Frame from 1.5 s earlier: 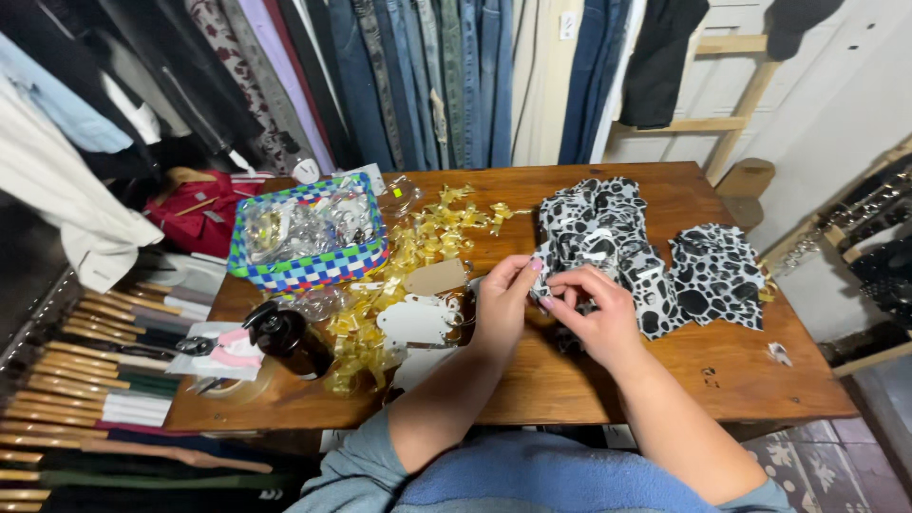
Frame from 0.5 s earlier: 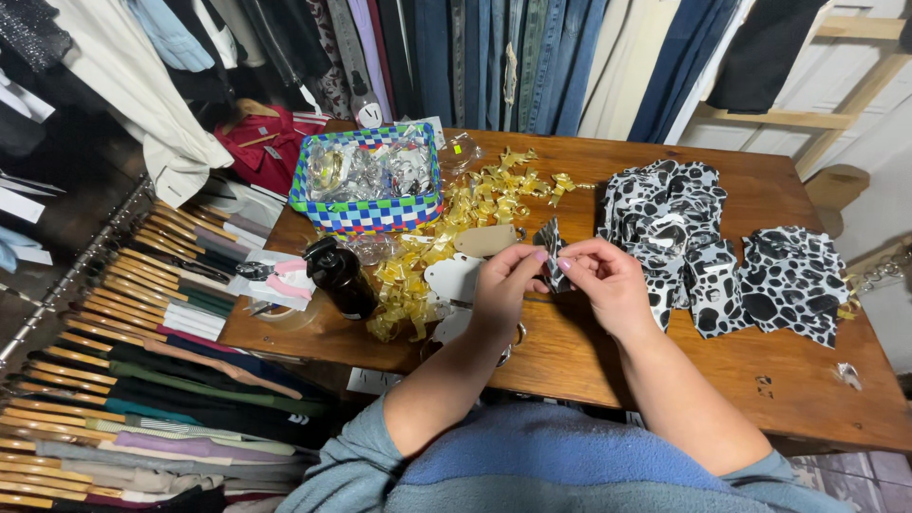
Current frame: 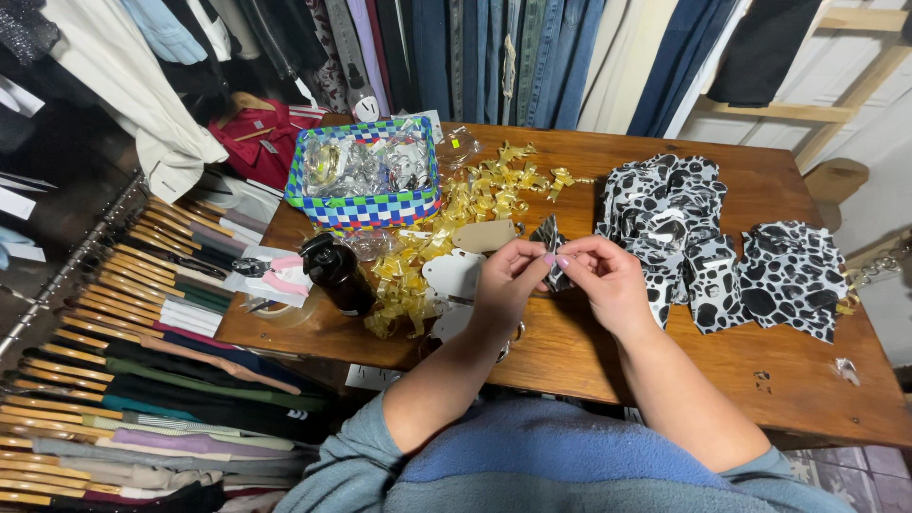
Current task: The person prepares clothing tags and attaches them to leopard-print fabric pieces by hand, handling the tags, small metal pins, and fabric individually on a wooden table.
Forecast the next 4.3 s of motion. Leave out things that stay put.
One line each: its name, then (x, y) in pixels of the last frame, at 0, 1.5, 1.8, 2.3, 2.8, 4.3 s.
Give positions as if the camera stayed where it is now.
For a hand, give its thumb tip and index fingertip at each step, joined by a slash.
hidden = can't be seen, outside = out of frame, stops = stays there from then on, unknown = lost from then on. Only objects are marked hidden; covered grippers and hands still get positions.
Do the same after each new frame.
black-and-white spotted pouch: (550, 252) (562, 276) (557, 270) (541, 272) (531, 257) (439, 248)
white scalloped earring card: (455, 274) (455, 274) (455, 274) (455, 274) (455, 274) (474, 270)
left hand: (552, 259)/(548, 258) (551, 273)/(541, 258) (562, 284)/(552, 272) (535, 273)/(533, 276) (527, 287)/(532, 280) (414, 261)/(416, 241)
right hand: (561, 260)/(561, 248) (565, 272)/(578, 244) (561, 269)/(563, 258) (544, 286)/(557, 285) (551, 283)/(561, 267) (490, 288)/(487, 259)

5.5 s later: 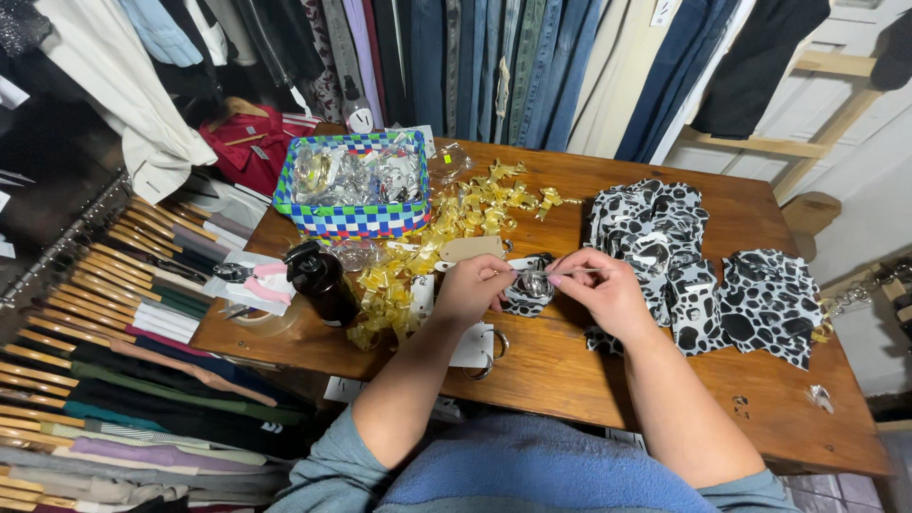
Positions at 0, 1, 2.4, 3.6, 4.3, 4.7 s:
black-and-white spotted pouch: (527, 288) (508, 293) (516, 316) (561, 323) (585, 332) (562, 330)
white scalloped earring card: (530, 271) (538, 275) (534, 260) (562, 277) (596, 294) (599, 306)
left hand: (511, 277)/(514, 272) (503, 271)/(504, 275) (517, 279)/(508, 277) (528, 307)/(535, 306) (547, 305)/(542, 307) (551, 304)/(545, 310)
right hand: (551, 283)/(557, 276) (526, 291)/(532, 276) (544, 299)/(538, 296) (575, 288)/(577, 286) (606, 313)/(607, 305) (612, 302)/(613, 287)

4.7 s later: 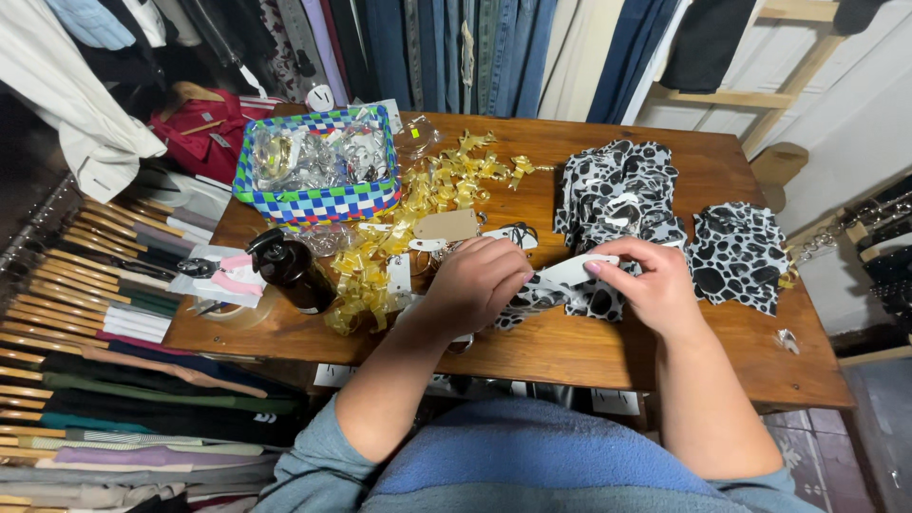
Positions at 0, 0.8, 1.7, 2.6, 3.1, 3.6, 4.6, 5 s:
black-and-white spotted pouch: (542, 296) (526, 311) (520, 282) (578, 310) (553, 326) (567, 349) (560, 361) (572, 363)
white scalloped earring card: (576, 269) (561, 287) (547, 250) (550, 280) hidden hidden hidden hidden
left hand: (528, 271)/(523, 278) (534, 262)/(522, 271) (526, 250)/(527, 248) (548, 297)/(554, 265) (542, 289)/(549, 286) (546, 304)/(551, 298) (555, 305)/(538, 301) (552, 380)/(573, 333)
right hand: (590, 264)/(590, 249) (569, 274)/(560, 263) (558, 287)/(568, 269) (576, 272)/(576, 268) (561, 305)/(567, 296) (558, 307)/(560, 306) (555, 287)/(556, 277) (596, 286)/(598, 284)

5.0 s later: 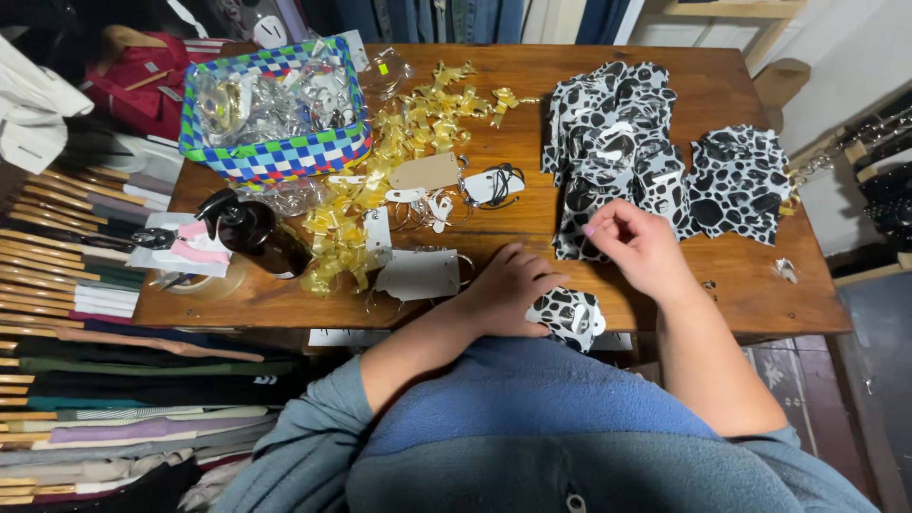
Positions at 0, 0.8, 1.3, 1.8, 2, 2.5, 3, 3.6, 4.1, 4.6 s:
black-and-white spotted pouch: (566, 315) (549, 249) (559, 237) (567, 239) (569, 243) (581, 253) (624, 273) (680, 280) (672, 227) (661, 194)
left hand: (546, 333)/(566, 284) (544, 260)/(535, 248) (549, 262)/(541, 230) (539, 240)/(540, 207) (547, 242)/(550, 218) (572, 253)/(582, 240) (616, 272)/(626, 257) (647, 282)/(652, 260) (660, 227)/(650, 208) (662, 253)/(674, 230)
right hand: (589, 233)/(591, 231) (557, 258)/(561, 252) (578, 233)/(567, 246) (590, 230)/(588, 217) (583, 232)/(572, 238) (596, 254)/(610, 236) (646, 272)/(648, 265) (696, 282)/(709, 276) (684, 250)/(684, 229) (734, 194)/(741, 169)

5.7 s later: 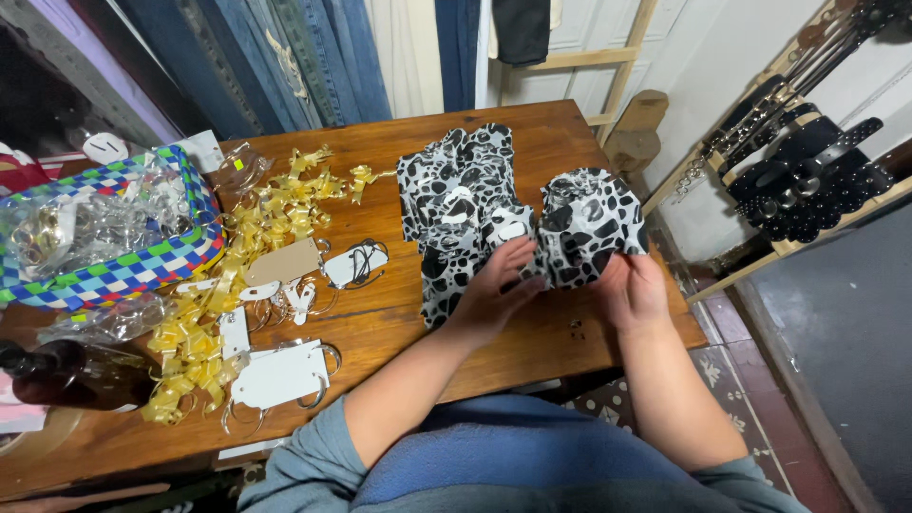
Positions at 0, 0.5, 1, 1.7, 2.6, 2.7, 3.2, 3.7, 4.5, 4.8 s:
black-and-white spotted pouch: (587, 228) (496, 271) (337, 290) (268, 290) (156, 279) (159, 280) (225, 292) (264, 304) (273, 304) (254, 307)
metal hoop earrings: (274, 306) (274, 306) (274, 306) hidden (263, 315) (266, 310) (295, 273) (284, 282) (296, 294) (297, 292)
left hand: (549, 286)/(532, 242) (425, 273)/(420, 278) (347, 305)/(346, 301) (303, 302)/(282, 287) (138, 275)/(124, 249) (145, 278)/(129, 250) (206, 268)/(198, 255) (256, 272)/(253, 273) (288, 290)/(284, 288) (285, 286)/(286, 285)
right hand: (627, 230)/(605, 224) (522, 245)/(528, 241) (356, 299)/(352, 290) (307, 278)/(302, 250) (288, 318)/(268, 305) (285, 312)/(281, 304) (298, 256)/(288, 248) (310, 279)/(312, 267) (307, 289)/(310, 279) (311, 298)/(314, 282)

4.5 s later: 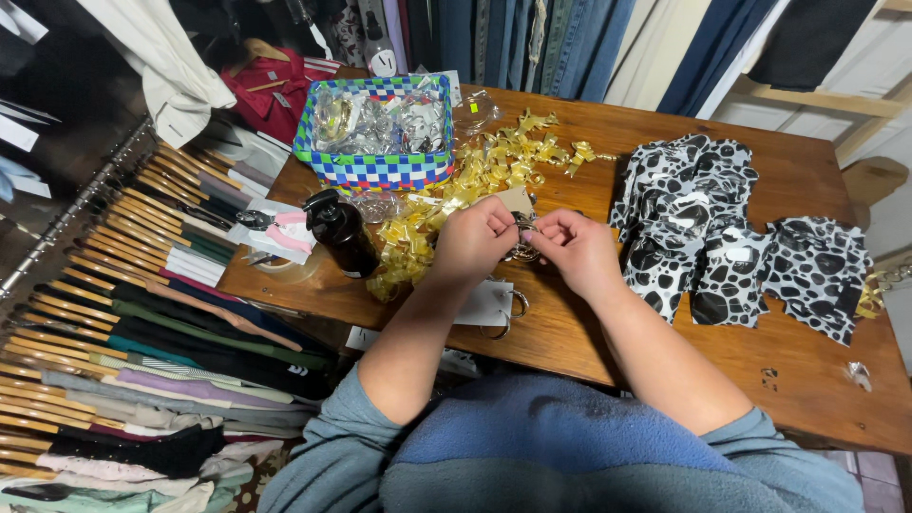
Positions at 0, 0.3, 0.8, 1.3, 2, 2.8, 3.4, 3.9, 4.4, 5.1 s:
black-and-white spotted pouch: (499, 239) (487, 236) (481, 226) (471, 228) (500, 215) (502, 202) (550, 220) (550, 247) (549, 246) (603, 313)
metal hoop earrings: (523, 238) (525, 237) (533, 242) (543, 236) (555, 237) hidden hidden hidden hidden hidden
left hand: (515, 232)/(509, 230) (517, 228)/(516, 228) (523, 221)/(515, 226) (533, 221)/(526, 231) (545, 225)/(541, 230) (549, 233)/(547, 238) (554, 246)/(557, 248) (532, 237)/(533, 235) (538, 243)/(515, 258) (563, 284)/(601, 265)
right hand: (530, 237)/(534, 229) (527, 246)/(534, 234) (525, 252)/(534, 240) (537, 237)/(536, 228) (545, 237)/(559, 215) (551, 248)/(560, 231) (551, 252)/(558, 243) (562, 267)/(562, 261) (580, 250)/(578, 233) (626, 273)/(629, 288)

